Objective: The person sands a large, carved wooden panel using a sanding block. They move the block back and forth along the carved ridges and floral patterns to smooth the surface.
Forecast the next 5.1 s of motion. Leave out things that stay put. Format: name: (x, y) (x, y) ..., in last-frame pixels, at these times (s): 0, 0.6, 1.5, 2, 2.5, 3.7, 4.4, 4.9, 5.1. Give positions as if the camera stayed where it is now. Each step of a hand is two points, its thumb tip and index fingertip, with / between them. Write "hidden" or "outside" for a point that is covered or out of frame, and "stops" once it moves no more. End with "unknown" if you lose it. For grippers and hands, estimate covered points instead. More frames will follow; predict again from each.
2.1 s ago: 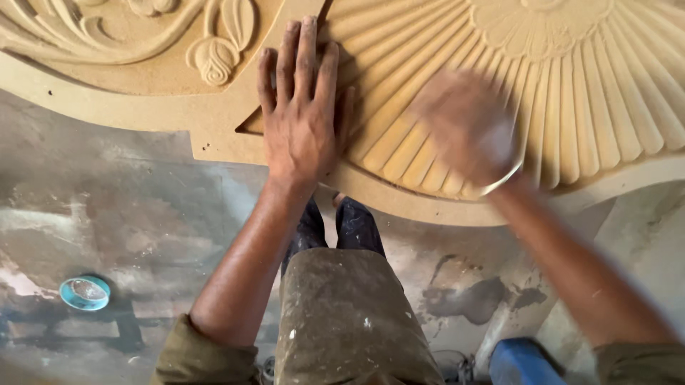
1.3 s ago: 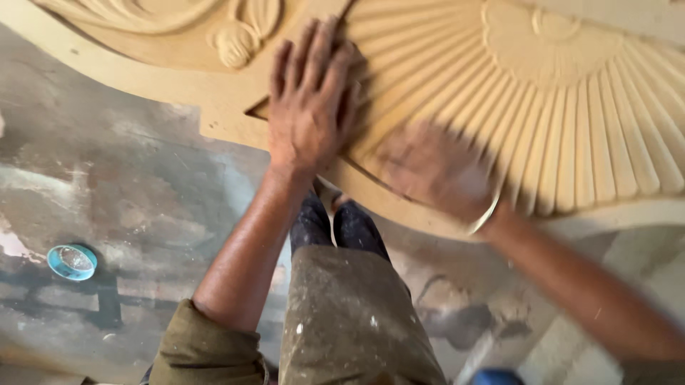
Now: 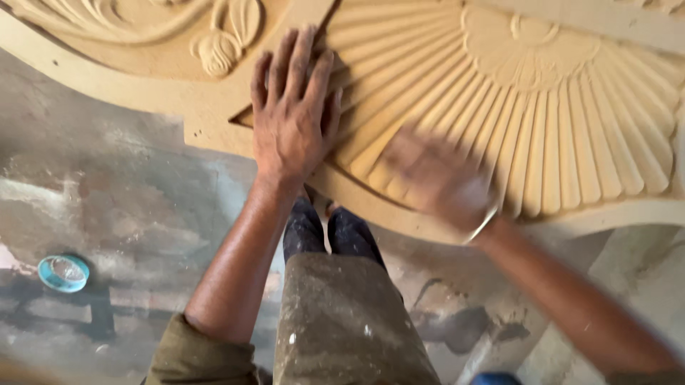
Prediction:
small folded reddish-brown sandpaper pad: hidden (388, 161) (384, 151) (444, 101) hidden (413, 125) (373, 99) (356, 116) (387, 67)
left hand: (334, 85)/(325, 47) (333, 86)/(324, 44) (339, 82)/(328, 44) (339, 90)/(327, 51) (337, 88)/(327, 50) (318, 109)/(295, 70) (283, 119)/(253, 105) (289, 128)/(253, 107) (287, 122)/(257, 108)
right hand: (414, 150)/(390, 139) (406, 161)/(388, 146) (398, 153)/(379, 147) (429, 130)/(409, 122) (410, 159)/(396, 151) (414, 122)/(425, 110) (357, 118)/(370, 96) (353, 109)/(366, 98) (361, 87)/(377, 69)

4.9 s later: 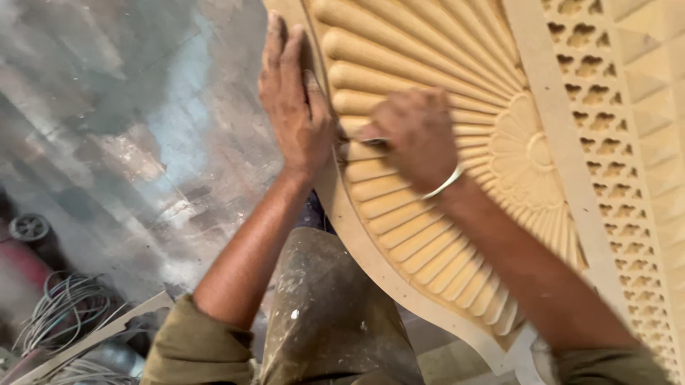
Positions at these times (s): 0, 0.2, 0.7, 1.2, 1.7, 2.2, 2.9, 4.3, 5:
small folded reddish-brown sandpaper pad: (371, 137) (432, 136) (447, 110) (365, 96) (412, 103) (482, 131) (432, 127) (419, 155) (359, 157)
left hand: (306, 79)/(296, 26) (311, 74)/(298, 32) (309, 74)/(303, 31) (315, 77)/(307, 31) (318, 77)/(312, 31) (316, 79)/(311, 28) (298, 84)/(302, 29) (332, 29)/outside (335, 22)/outside
right hand: (375, 129)/(391, 133) (401, 126)/(424, 127) (423, 111)/(450, 113) (373, 84)/(390, 90) (390, 98)/(420, 107) (453, 118)/(471, 121) (419, 112)/(420, 97) (405, 172)/(407, 138) (369, 168)/(370, 147)

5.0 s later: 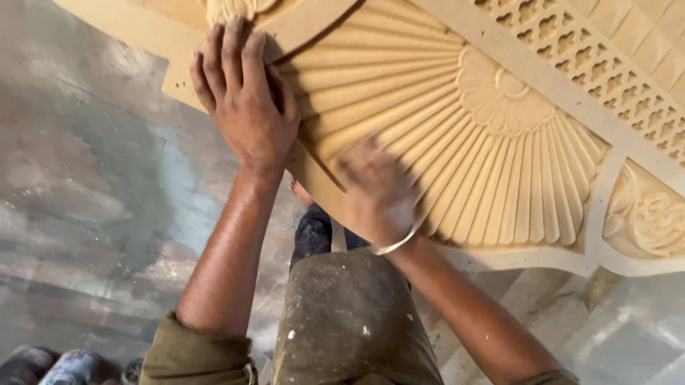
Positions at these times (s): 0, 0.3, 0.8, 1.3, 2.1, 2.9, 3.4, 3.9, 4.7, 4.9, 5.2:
small folded reddish-brown sandpaper pad: (351, 160) (376, 144) (371, 141) (366, 137) (346, 126) (348, 122) (450, 91) (398, 115) (455, 117) (349, 163) (367, 151)
left hand: (264, 70)/(255, 34) (266, 69)/(255, 33) (265, 73)/(258, 39) (386, 149)/(362, 97) (388, 129)/(362, 75) (391, 134)/(370, 66) (443, 128)/(435, 64) (406, 130)/(409, 69) (314, 79)/(292, 24) (301, 59)/(283, 11) (300, 60)/(289, 3)
right hand: (365, 164)/(354, 147) (376, 158)/(370, 144) (403, 135)/(391, 125) (414, 172)/(386, 137) (531, 64)/(497, 72) (538, 60)/(499, 68) (535, 64)/(496, 75) (538, 68)/(505, 78) (444, 113)/(433, 98) (379, 146)/(367, 128) (372, 145)/(365, 129)

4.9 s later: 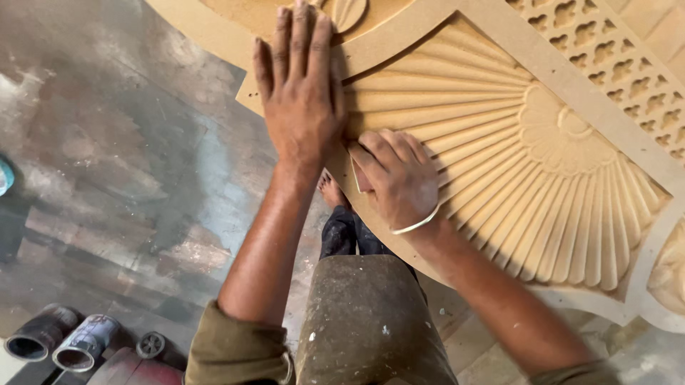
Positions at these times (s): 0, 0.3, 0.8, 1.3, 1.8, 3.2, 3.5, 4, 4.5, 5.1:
small folded reddish-brown sandpaper pad: (362, 173) (380, 164) (418, 152) (458, 140) (371, 156) (400, 146) (373, 158) (341, 144) (454, 137) (333, 139)
left hand: (328, 71)/(315, 26) (326, 72)/(321, 19) (328, 75)/(322, 21) (328, 79)/(316, 25) (320, 75)/(311, 23) (306, 70)/(297, 25) (289, 73)/(266, 50) (270, 80)/(256, 44) (265, 83)/(252, 41) (272, 77)/(263, 41)
right hand: (392, 160)/(382, 141) (386, 158)/(380, 143) (418, 159)/(414, 156) (438, 140)/(433, 120) (389, 174)/(378, 156) (401, 158)/(391, 145) (392, 156)/(379, 136) (367, 161)/(354, 136) (423, 129)/(413, 116) (363, 139)/(362, 124)

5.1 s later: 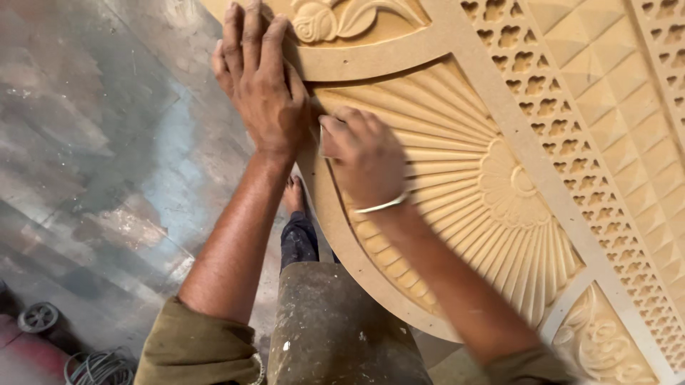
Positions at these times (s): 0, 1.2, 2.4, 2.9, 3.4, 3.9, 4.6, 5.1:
small folded reddish-brown sandpaper pad: (327, 141) (420, 157) hidden hidden (459, 188) (432, 189) (435, 185) (335, 169)
left hand: (282, 61)/(283, 23) (296, 69)/(298, 28) (303, 65)/(297, 20) (345, 98)/(346, 38) (321, 71)/(345, 31) (328, 75)/(353, 32) (321, 80)/(350, 32) (329, 83)/(349, 35)
right hand: (357, 149)/(360, 133) (422, 159)/(418, 134) (410, 164)/(406, 134) (372, 164)/(369, 147) (442, 181)/(443, 162) (426, 187)/(425, 166) (436, 179)/(438, 171) (350, 170)/(355, 163)

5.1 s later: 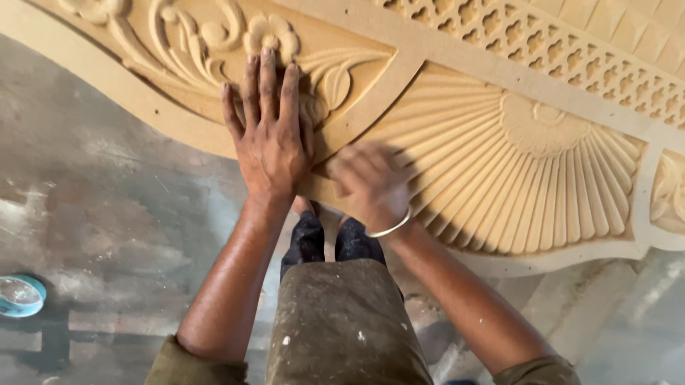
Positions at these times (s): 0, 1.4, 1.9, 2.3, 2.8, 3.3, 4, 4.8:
small folded reddish-brown sandpaper pad: (340, 176) hidden (370, 191) (402, 153) (455, 115) (363, 151) (361, 146) (359, 139)
left hand: (295, 109)/(287, 62) (299, 108)/(293, 62) (303, 108)/(298, 67) (313, 114)/(301, 67) (346, 145)/(337, 96) (331, 123)/(339, 92) (311, 86)/(304, 42) (312, 87)/(304, 45)
right hand: (354, 170)/(355, 162) (439, 149)/(433, 132) (385, 186)/(383, 173) (399, 168)/(387, 147) (429, 120)/(422, 103) (402, 142)/(389, 136) (402, 123)/(398, 110) (388, 138)/(378, 120)

